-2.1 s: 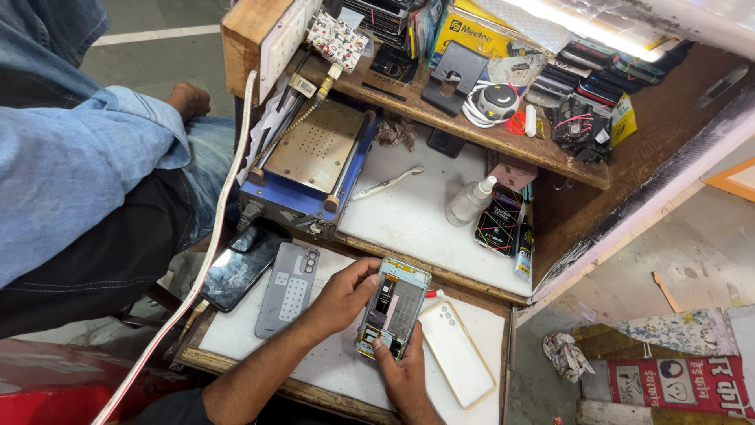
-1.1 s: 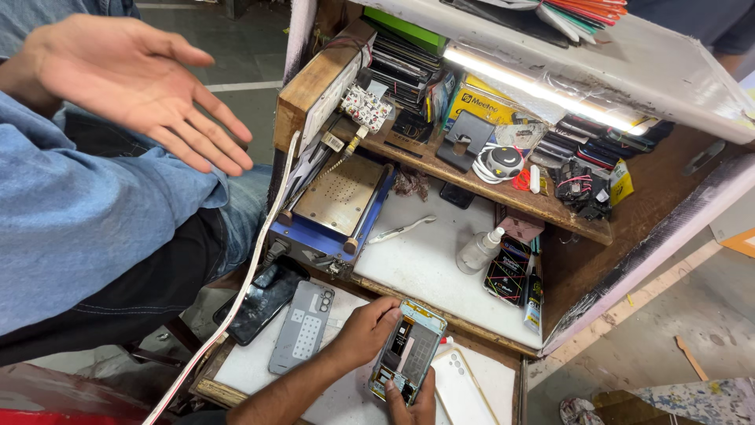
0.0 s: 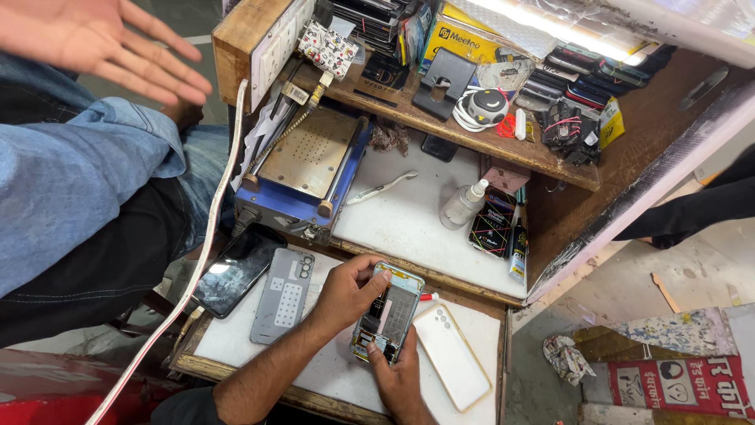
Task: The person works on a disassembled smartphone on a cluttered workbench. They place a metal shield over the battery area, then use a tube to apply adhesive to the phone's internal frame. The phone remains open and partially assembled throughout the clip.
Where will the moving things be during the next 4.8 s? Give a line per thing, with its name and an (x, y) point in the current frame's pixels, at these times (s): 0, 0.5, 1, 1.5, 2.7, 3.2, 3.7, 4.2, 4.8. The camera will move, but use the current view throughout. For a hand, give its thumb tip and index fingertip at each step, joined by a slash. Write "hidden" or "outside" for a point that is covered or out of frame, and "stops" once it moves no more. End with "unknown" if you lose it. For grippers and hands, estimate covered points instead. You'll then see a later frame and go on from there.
opened light-blue smartphone: (388, 314) (383, 316) (378, 316) (369, 321) (396, 314) (401, 319) (395, 320) stops
left hand: (386, 275)/(390, 267) (381, 275)/(384, 270) (367, 272)/(372, 262) (382, 287)/(360, 274) (348, 296)/(359, 279) (359, 298)/(356, 294) (344, 309)/(351, 286) (347, 291)/(341, 300) (340, 294)/(339, 299)
right hand: (368, 338)/(387, 307) (366, 340)/(383, 309) (362, 340)/(373, 308) (354, 344)/(366, 308) (415, 323)/(411, 309) (417, 337)/(414, 319) (416, 335)/(409, 319) (410, 340)/(404, 326) (408, 336)/(397, 329)

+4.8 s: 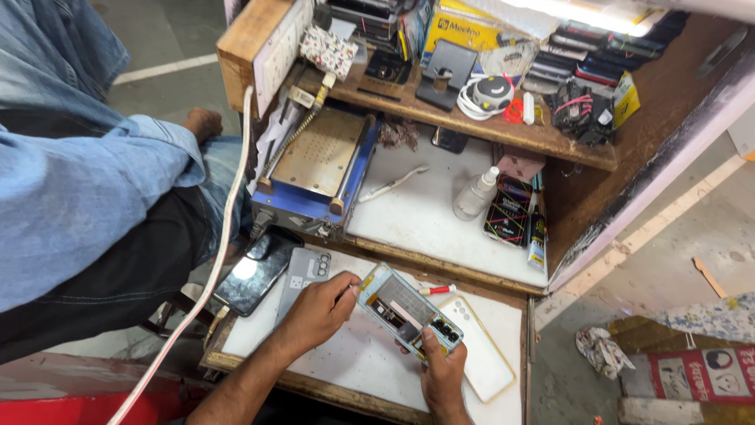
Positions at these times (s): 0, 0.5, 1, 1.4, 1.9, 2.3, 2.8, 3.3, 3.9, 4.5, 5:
opened light-blue smartphone: (410, 311) (409, 313) (401, 324) (397, 327) (397, 320) (417, 330) (392, 323) (391, 323) (392, 329) (390, 327) (386, 343)
left hand: (356, 288)/(356, 294) (353, 295)/(362, 289) (373, 285)/(377, 275) (368, 284)/(373, 280) (364, 297)/(361, 270) (376, 322)/(368, 325) (405, 324)/(400, 277) (408, 337)/(412, 325) outside/(395, 416) (377, 364)/(380, 322) (381, 346)/(383, 315)
right hand: (426, 329)/(416, 322) (429, 331)/(422, 321) (421, 339)/(412, 334) (415, 339)/(409, 335) (413, 342)/(408, 328) (441, 325)/(436, 303) (413, 329)/(411, 303) (436, 330)/(410, 313) (426, 331)/(420, 306) (418, 342)/(432, 303) (435, 331)/(429, 310)

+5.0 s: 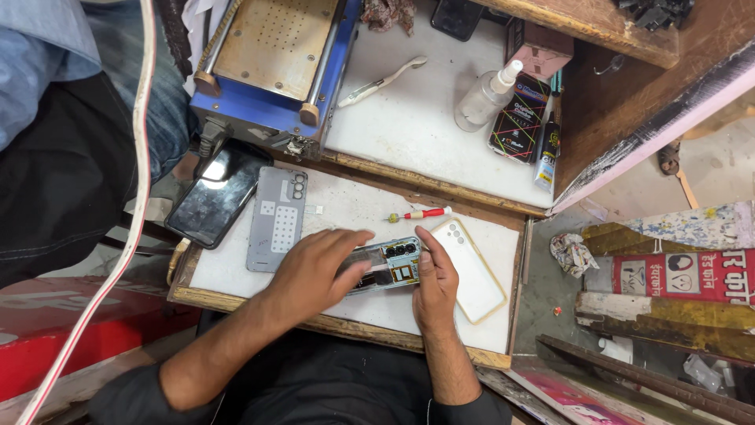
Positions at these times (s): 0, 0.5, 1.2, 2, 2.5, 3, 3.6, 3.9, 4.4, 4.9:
left hand: (367, 272)/(369, 240) (407, 242)/(385, 237) (415, 242)/(393, 241) (385, 244)/(382, 239) (403, 241)/(395, 237) (404, 239)/(397, 234) (322, 237)/(318, 234) (328, 251)/(328, 248) (388, 240)/(371, 236) (307, 256)/(306, 255)
right hand: (425, 253)/(418, 230) (402, 255)/(410, 229) (400, 258)/(405, 233) (393, 255)/(398, 229) (395, 254)/(401, 227) (394, 251)/(401, 224) (398, 253)/(404, 229) stops

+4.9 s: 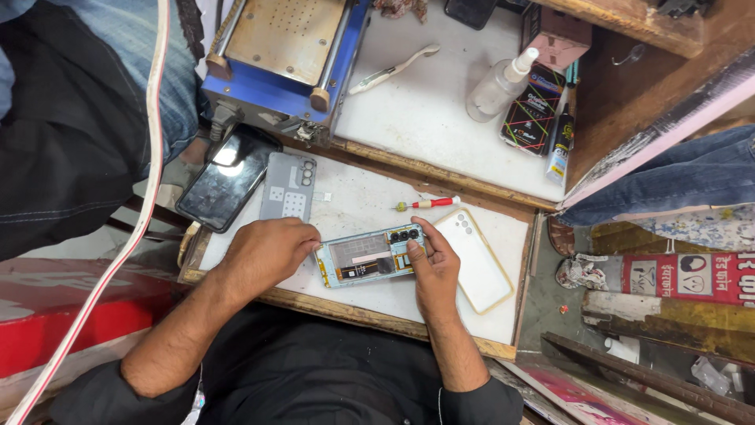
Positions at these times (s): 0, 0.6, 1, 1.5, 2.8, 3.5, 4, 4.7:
opened light-blue smartphone: (370, 256) (378, 252) (392, 232) (369, 219) (361, 264) stops
adhesive tube: (560, 149) (560, 149) (560, 149) (560, 149) hidden (558, 154) (449, 228) (337, 306)
left hand: (315, 243)/(314, 243) (333, 236)/(320, 229) (333, 252)/(334, 220) (322, 226)/(323, 200) (284, 229)/(267, 208) (290, 239)/(290, 227) (334, 295)/(333, 257) (316, 327)/(314, 299)
right hand: (409, 242)/(414, 219) (421, 239)/(426, 216) (441, 234)/(445, 206) (410, 250)/(420, 207) (439, 246)/(435, 242) (538, 174)/(572, 154) (443, 260)/(428, 262) (381, 286)/(392, 308)

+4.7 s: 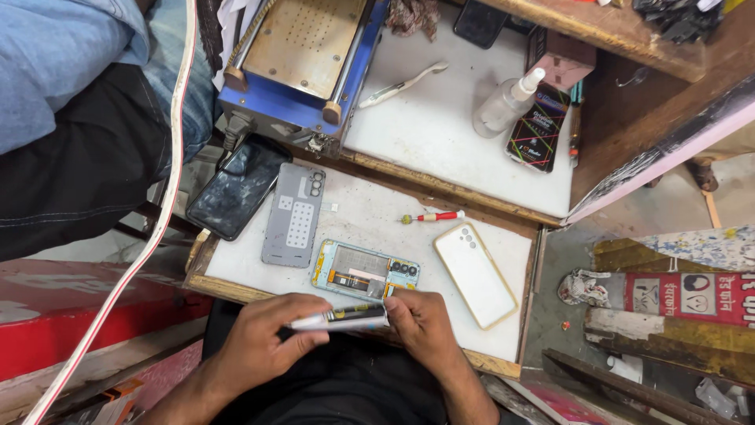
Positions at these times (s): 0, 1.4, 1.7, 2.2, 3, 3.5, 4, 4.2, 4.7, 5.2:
adhesive tube: (342, 318) (351, 263) (345, 261) (336, 260) (320, 256) (312, 254) (307, 253) (298, 251) (285, 251) (289, 257)
left hand: (321, 338)/(320, 310) (342, 276)/(334, 256) (337, 273)/(330, 255) (330, 271)/(321, 253) (317, 268)/(309, 250) (307, 266)/(296, 250) (303, 262)/(292, 247) (296, 261)/(284, 244) (281, 259)/(268, 244) (282, 268)/(272, 250)
right hand: (386, 298)/(396, 320) (431, 284)/(432, 274) (431, 283)/(430, 272) (433, 282)/(433, 272) stops

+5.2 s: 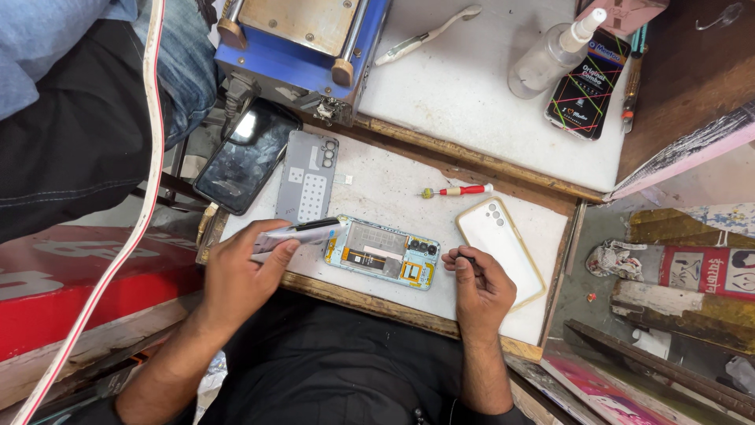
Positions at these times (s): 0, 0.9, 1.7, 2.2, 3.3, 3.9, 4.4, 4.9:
adhesive tube: (300, 234) (302, 271) (333, 277) (354, 280) (389, 283) (394, 270) (393, 280) (387, 287)
left hand: (294, 244)/(283, 224) (295, 280)/(287, 258) (327, 286)/(323, 263) (347, 290)/(344, 269) (383, 296)/(381, 271) (390, 284)/(387, 262) (390, 291)/(386, 268) (382, 295)/(377, 273)
right hand: (459, 260)/(461, 250) (459, 260)/(460, 250) (458, 261)/(459, 251) (456, 263)/(457, 253) (467, 264)/(465, 250) (477, 265)/(474, 249) stops

